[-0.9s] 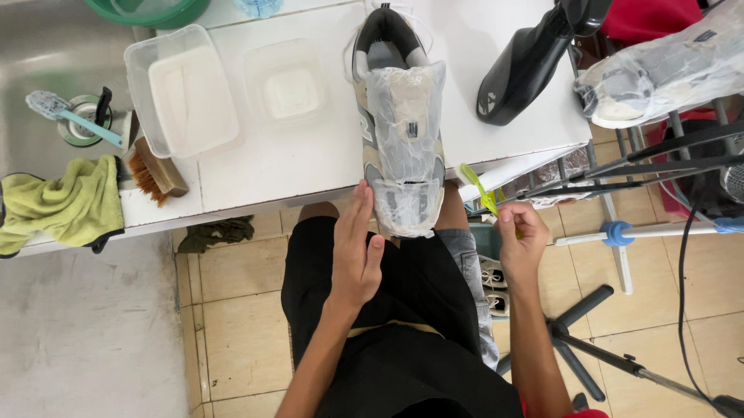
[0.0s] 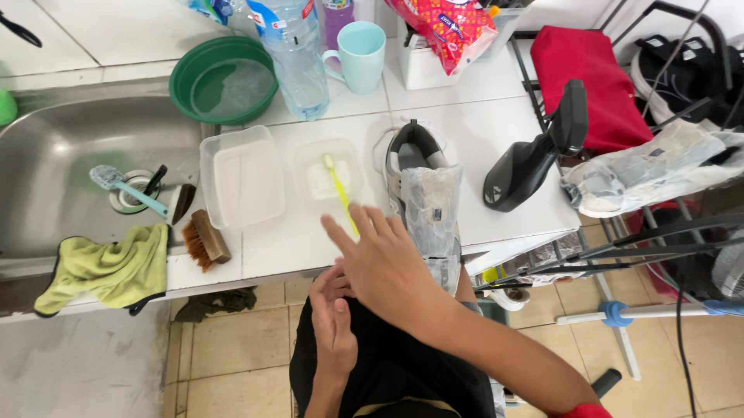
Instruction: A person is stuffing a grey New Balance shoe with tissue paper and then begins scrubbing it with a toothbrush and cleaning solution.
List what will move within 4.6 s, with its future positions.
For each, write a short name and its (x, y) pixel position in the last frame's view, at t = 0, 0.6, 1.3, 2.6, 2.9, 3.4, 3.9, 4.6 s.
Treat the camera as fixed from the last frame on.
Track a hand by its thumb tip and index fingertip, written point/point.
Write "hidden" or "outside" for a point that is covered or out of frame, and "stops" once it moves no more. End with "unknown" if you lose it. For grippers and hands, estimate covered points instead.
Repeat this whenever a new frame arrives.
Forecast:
white tissue sheet: hidden hidden (437, 29) outside outside outside (497, 274) (423, 360)
red tissue pack: (448, 26) (448, 26) outside (443, 7) (446, 9) outside (473, 53) (473, 53)
left hand: (340, 301)/(336, 269) (443, 54)/(433, 19) (420, 35)/(414, 9) (471, 20)/outside (467, 23)/outside (482, 7)/outside (484, 260)/(482, 228) (393, 309)/(387, 280)
right hand: (341, 259)/(328, 216) (447, 50)/outside (438, 50)/(453, 17) outside outside outside (537, 209)/(535, 164) (488, 353)/(491, 325)

